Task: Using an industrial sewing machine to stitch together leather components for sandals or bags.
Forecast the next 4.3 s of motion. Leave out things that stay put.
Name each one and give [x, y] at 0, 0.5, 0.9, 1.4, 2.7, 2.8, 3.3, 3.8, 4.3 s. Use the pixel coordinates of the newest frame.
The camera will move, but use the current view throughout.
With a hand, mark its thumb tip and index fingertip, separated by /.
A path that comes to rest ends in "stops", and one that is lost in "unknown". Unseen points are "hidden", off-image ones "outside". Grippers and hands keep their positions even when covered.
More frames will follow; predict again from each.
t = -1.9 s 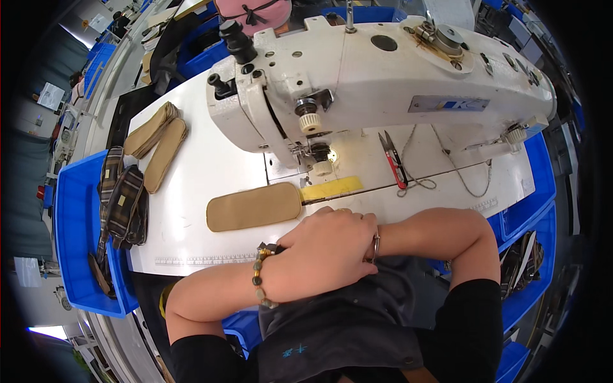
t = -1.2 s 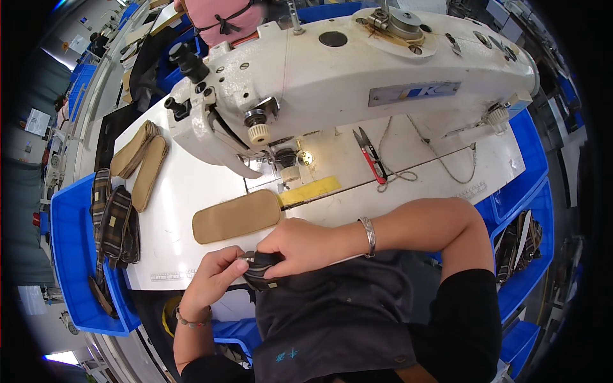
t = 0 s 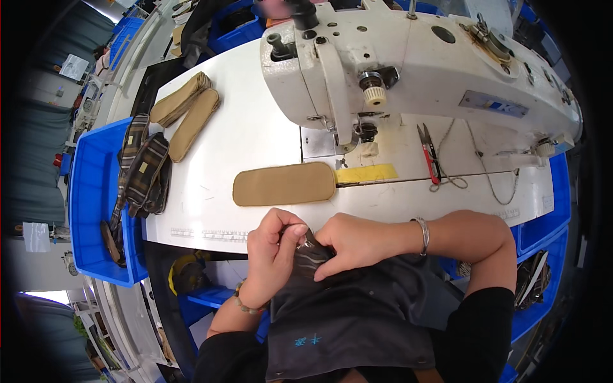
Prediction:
dark plaid fabric pouch piece: [309, 257] [302, 243] [304, 265] [307, 266] [287, 195] [285, 183] [288, 189] [287, 193] [279, 190]
tan oval leather panel: [284, 184] [284, 184] [284, 184] [284, 184] [329, 170] [326, 167] [257, 167] stops
left hand: [299, 222]/[298, 226] [301, 235]/[296, 231] [314, 274]/[316, 261] [315, 282]/[318, 271] [321, 162]/[317, 171] [328, 152]/[316, 166] [322, 163]/[321, 161] [316, 167]/[321, 161] [317, 167]/[324, 160]
right hand: [322, 277]/[332, 261] [309, 259]/[324, 252] [320, 275]/[334, 269] [325, 267]/[336, 263] [322, 226]/[318, 195] [320, 228]/[316, 198] [337, 216]/[330, 197] [339, 213]/[330, 199] [340, 212]/[333, 199]

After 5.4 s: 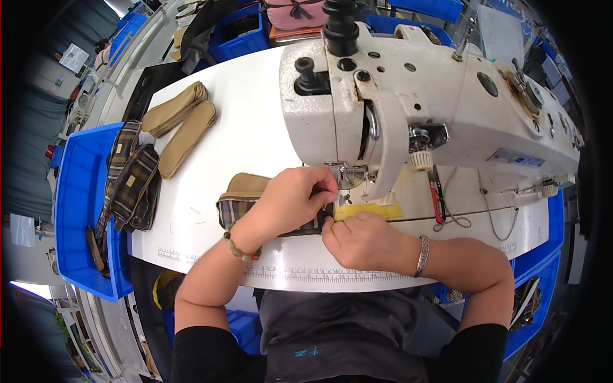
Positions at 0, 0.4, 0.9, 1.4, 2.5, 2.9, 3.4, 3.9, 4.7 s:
dark plaid fabric pouch piece: [268, 214] [283, 231] [259, 202] [258, 205] [289, 198] [288, 198] [301, 194] [270, 188] [268, 186]
tan oval leather panel: [257, 189] [249, 196] [254, 180] [253, 182] [258, 173] [255, 171] [244, 177] [256, 169] [249, 167]
left hand: [330, 195]/[329, 192] [319, 201]/[320, 194] [323, 200]/[324, 197] [326, 201]/[326, 197] [322, 163]/[333, 152] [327, 156]/[339, 143] [319, 174]/[322, 161] [325, 187]/[331, 172] [330, 185]/[332, 167]
right hand: [340, 236]/[333, 224] [346, 232]/[334, 221] [340, 242]/[332, 230] [342, 244]/[338, 230] [357, 211]/[349, 191] [354, 207]/[342, 187] [357, 211]/[356, 204] [356, 204]/[362, 200] [356, 206]/[345, 188]

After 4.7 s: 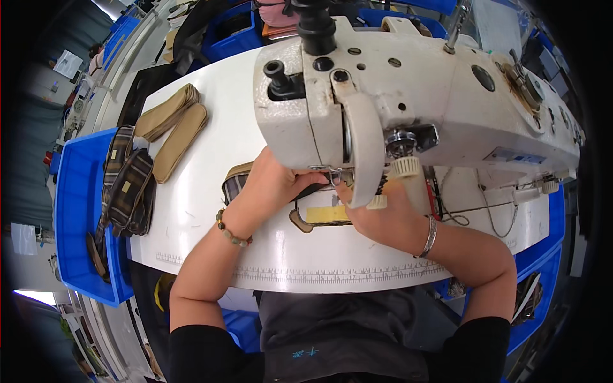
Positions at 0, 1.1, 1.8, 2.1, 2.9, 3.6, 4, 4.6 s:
dark plaid fabric pouch piece: [261, 188] [279, 191] [290, 234] [295, 235] [304, 229] [303, 235] [309, 242] [315, 238]
tan oval leather panel: [240, 170] [238, 183] hidden hidden [272, 241] [327, 263] [323, 270] hidden
left hand: [323, 185]/[324, 167] [315, 172]/[315, 151] [319, 180]/[313, 160] [323, 177]/[319, 155] [320, 175]/[315, 160] [310, 174]/[302, 169] [315, 209]/[323, 189] [319, 212]/[331, 196]
right hand: [351, 205]/[339, 187] [351, 212]/[357, 211] [339, 212]/[337, 206] [345, 217]/[333, 203] [347, 213]/[337, 201] [336, 240]/[341, 231] [341, 252]/[346, 239] [337, 258]/[343, 246]

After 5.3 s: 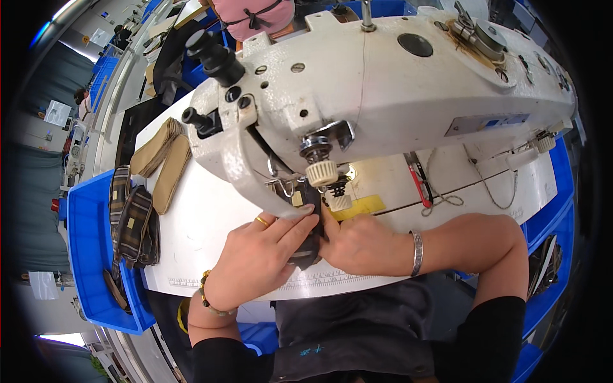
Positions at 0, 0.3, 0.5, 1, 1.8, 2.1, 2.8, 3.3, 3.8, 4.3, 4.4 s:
dark plaid fabric pouch piece: [305, 218] [305, 213] [304, 212] [310, 210] [308, 209] [310, 206] [306, 205] [309, 209] [313, 224] [307, 214] [296, 198]
left hand: [285, 260]/[312, 216] [288, 253]/[313, 219] [290, 248]/[312, 219] [298, 247]/[318, 221] [293, 220]/[307, 198] [291, 211]/[304, 196] [289, 208]/[298, 198] [310, 227]/[314, 204] [310, 224]/[313, 212] [310, 222]/[314, 211] [309, 213]/[313, 201]
right hand: [328, 247]/[329, 233] [334, 256]/[337, 241] [334, 258]/[338, 244] [337, 265]/[342, 256] [337, 222]/[340, 218] [334, 197]/[334, 194] [329, 207]/[332, 206] [336, 221]/[341, 222] [342, 236]/[347, 231] [341, 236]/[343, 229] [341, 227]/[343, 222]

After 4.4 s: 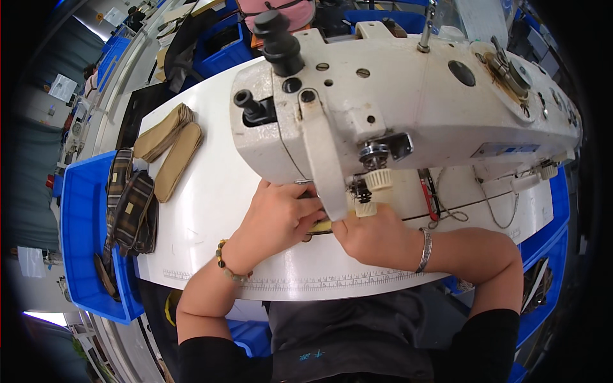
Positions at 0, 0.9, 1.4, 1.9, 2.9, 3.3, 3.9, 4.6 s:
dark plaid fabric pouch piece: [308, 199] [308, 191] [318, 194] [321, 197] [320, 201] [318, 200] [318, 197] [312, 191]
left hand: [320, 215]/[327, 203] [294, 179]/[288, 171] [320, 203]/[304, 200] [308, 204]/[314, 192] [319, 203]/[322, 188] [322, 203]/[322, 189] [324, 205]/[324, 189] [322, 190]/[315, 165]
right hand: [350, 232]/[352, 227] [337, 203]/[332, 197] [342, 207]/[342, 203] [344, 209]/[332, 199] [345, 229]/[333, 211] [346, 227]/[337, 212] [349, 210]/[340, 197] [351, 214]/[339, 196]

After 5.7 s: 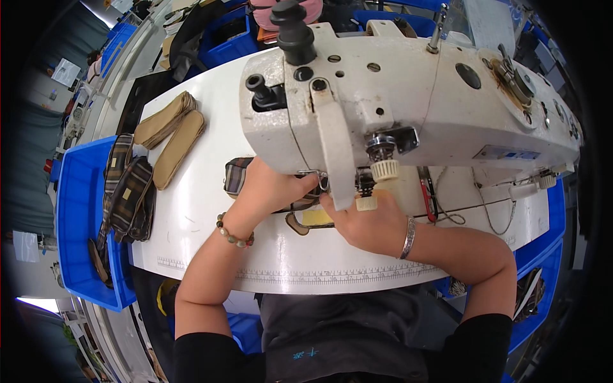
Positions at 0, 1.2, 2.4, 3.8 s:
dark plaid fabric pouch piece: [268, 184] [269, 177] [296, 198] [252, 190]
left hand: [315, 176]/[316, 155] [301, 208]/[305, 188] [304, 197]/[314, 189] [312, 201]/[315, 195]
right hand: [345, 217]/[329, 198] [335, 218]/[314, 203] [339, 201]/[333, 200] [343, 219]/[338, 208]

